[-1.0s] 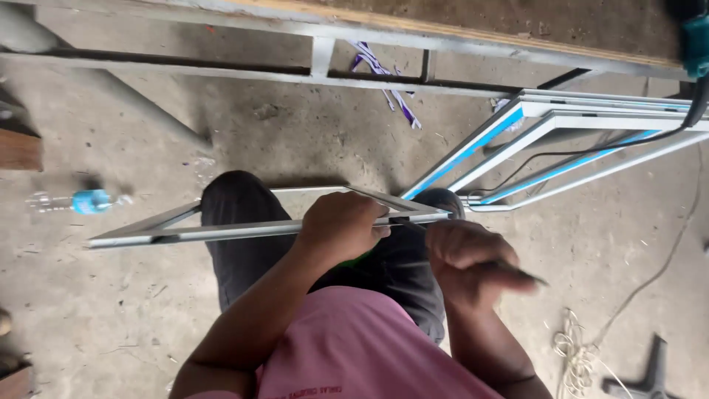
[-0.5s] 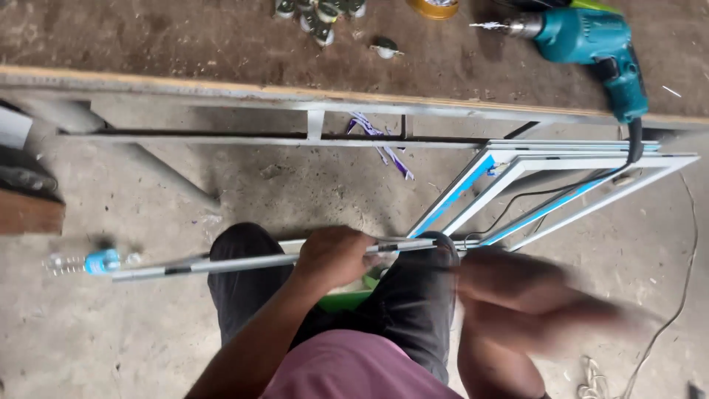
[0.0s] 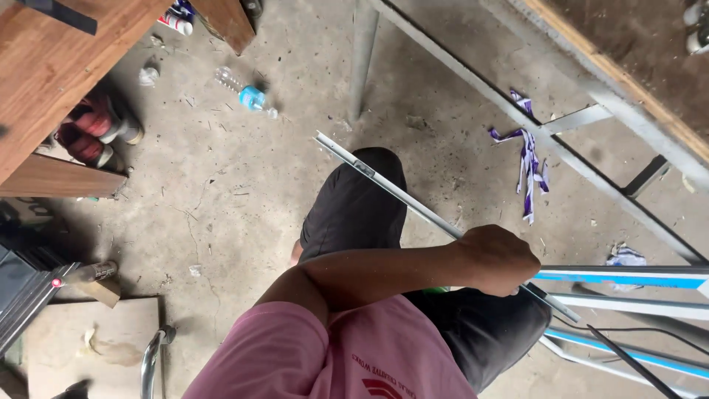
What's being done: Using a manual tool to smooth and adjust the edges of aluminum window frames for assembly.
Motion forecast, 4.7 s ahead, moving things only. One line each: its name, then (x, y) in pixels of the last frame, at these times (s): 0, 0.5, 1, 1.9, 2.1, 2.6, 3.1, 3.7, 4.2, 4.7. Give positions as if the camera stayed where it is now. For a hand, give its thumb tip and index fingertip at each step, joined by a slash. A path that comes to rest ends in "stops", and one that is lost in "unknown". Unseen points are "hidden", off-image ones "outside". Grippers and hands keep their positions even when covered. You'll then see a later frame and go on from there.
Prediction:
white aluminum window frame with blue film: (443, 225) (453, 167) (460, 163) (459, 178) (475, 168) (488, 157) (481, 154) (483, 169) (463, 185) (455, 179)
flat metal hand file: (631, 361) outside outside outside outside outside outside outside hidden hidden
small window roller with white wheel: outside outside outside (677, 253) (639, 275) (591, 231) (580, 226) (571, 240) (550, 254) (541, 242)
left hand: (513, 291)/(510, 275) (529, 226)/(532, 216) (537, 240)/(538, 226) (534, 251)/(522, 236) (551, 244)/(531, 228) (555, 226)/(538, 212) (552, 228)/(537, 212) (547, 237)/(547, 227) (529, 245)/(553, 234) (533, 249)/(556, 234)

